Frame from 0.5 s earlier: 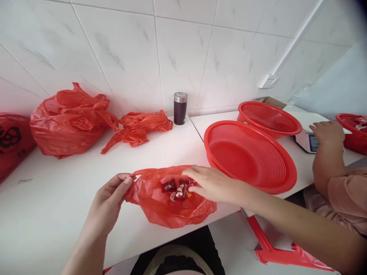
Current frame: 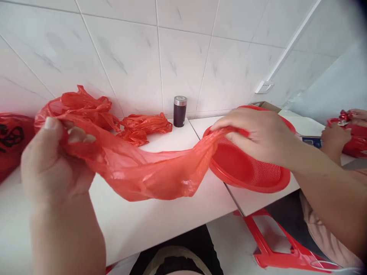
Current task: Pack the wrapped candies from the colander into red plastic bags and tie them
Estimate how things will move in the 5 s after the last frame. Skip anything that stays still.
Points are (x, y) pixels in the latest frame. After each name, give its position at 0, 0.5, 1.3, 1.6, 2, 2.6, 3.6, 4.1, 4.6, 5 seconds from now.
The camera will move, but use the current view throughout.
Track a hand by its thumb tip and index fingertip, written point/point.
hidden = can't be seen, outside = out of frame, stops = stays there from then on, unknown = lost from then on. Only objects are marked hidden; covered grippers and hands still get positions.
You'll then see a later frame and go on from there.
red plastic bag: (155, 172) (154, 148) (142, 174) (146, 161) (154, 174) (153, 157) (159, 159) (158, 159) (156, 158) (160, 157)
right hand: (229, 130)/(213, 133) (218, 103)/(214, 107) (156, 137)/(164, 136) (157, 125)/(148, 123) (155, 138)/(151, 143) (171, 140)/(174, 144) (174, 150)/(175, 150) (175, 152)/(176, 151) (175, 150)/(179, 150) (175, 148)/(180, 148)

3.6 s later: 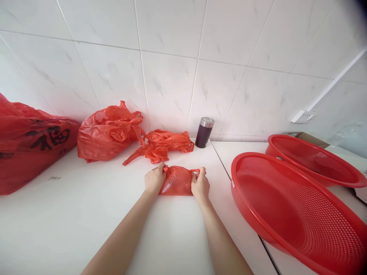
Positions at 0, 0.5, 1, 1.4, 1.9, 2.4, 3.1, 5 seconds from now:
red plastic bag: (177, 181) (176, 181) (175, 180) (179, 180) (134, 195) outside hidden outside
red plastic colander: (315, 160) (315, 160) (315, 160) (315, 160) (315, 160) (315, 160) (315, 160) (258, 199)
left hand: (163, 169)/(165, 168) (159, 169)/(162, 168) (153, 164)/(157, 165) (164, 162)/(168, 155) (142, 170)/(134, 171) outside (163, 184)/(163, 176) (165, 161)/(161, 153)
right hand: (195, 174)/(196, 174) (196, 176)/(197, 175) (196, 174)/(201, 175) (197, 173)/(202, 173) (198, 171)/(201, 169) (196, 173)/(198, 171) (346, 263)/(328, 240) (311, 244)/(301, 228)

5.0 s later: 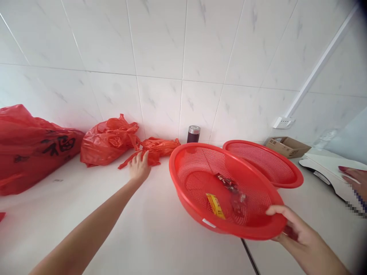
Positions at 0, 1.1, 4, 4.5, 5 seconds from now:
red plastic bag: (143, 158) (166, 210) (141, 221) (153, 229) (156, 228)
red plastic colander: (227, 189) (218, 176) stops
yellow wrapped candy: (216, 205) (216, 205) (216, 205) (216, 205) (207, 184)
left hand: (155, 163)/(152, 156) (122, 182)/(129, 190) (110, 196)/(114, 196) (135, 218)/(144, 194) unknown
right hand: (264, 222)/(261, 213) (193, 211)/(194, 215) (180, 233)/(175, 221) (192, 252)/(176, 217) (212, 184)/(210, 184)

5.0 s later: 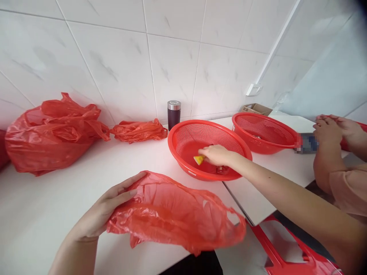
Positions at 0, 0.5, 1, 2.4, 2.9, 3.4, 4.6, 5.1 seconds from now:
red plastic bag: (156, 217) (159, 214) (166, 211) (159, 216) (156, 214) (156, 213) (144, 171) (114, 179)
yellow wrapped candy: (199, 160) (160, 209) (162, 210) (162, 210) (162, 210) (162, 210) hidden hidden
handful of dark red wrapped candies: (221, 168) (221, 168) (219, 157) (168, 193) (157, 200) (157, 200) hidden hidden
small red and white wrapped candy: (225, 166) (225, 166) (225, 166) (225, 166) (225, 166) (194, 156) hidden hidden
right hand: (203, 159)/(201, 159) (167, 208)/(165, 203) (221, 173)/(207, 152) (172, 207)/(167, 204) (209, 165)/(204, 160) (183, 165)/(186, 160) (178, 106)/(179, 105) (155, 100)/(157, 96)

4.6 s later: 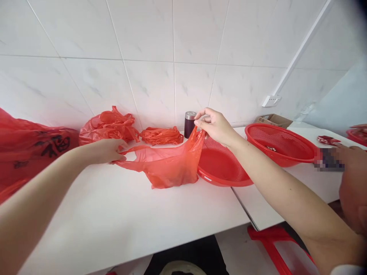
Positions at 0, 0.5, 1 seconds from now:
red plastic bag: (169, 165) (157, 165) (151, 161)
left hand: (126, 154)/(129, 150) (133, 133)/(140, 128) (121, 122)/(130, 117)
right hand: (196, 121)/(196, 120) (182, 119)/(184, 117) (170, 120)/(171, 117)

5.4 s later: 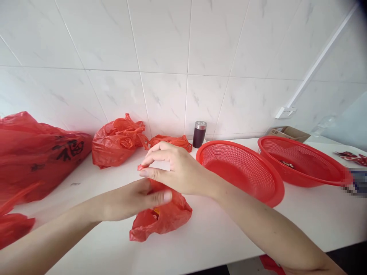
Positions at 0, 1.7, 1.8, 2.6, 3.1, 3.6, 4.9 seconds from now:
red plastic bag: (162, 214) (165, 204) (166, 204) (168, 200) (168, 199) (170, 197) outside
right hand: (142, 175)/(143, 174) (171, 197)/(177, 196) (177, 194)/(182, 196) (184, 195)/(186, 202) (185, 192)/(193, 204) (194, 184)/(193, 194) (191, 187)/(192, 189)

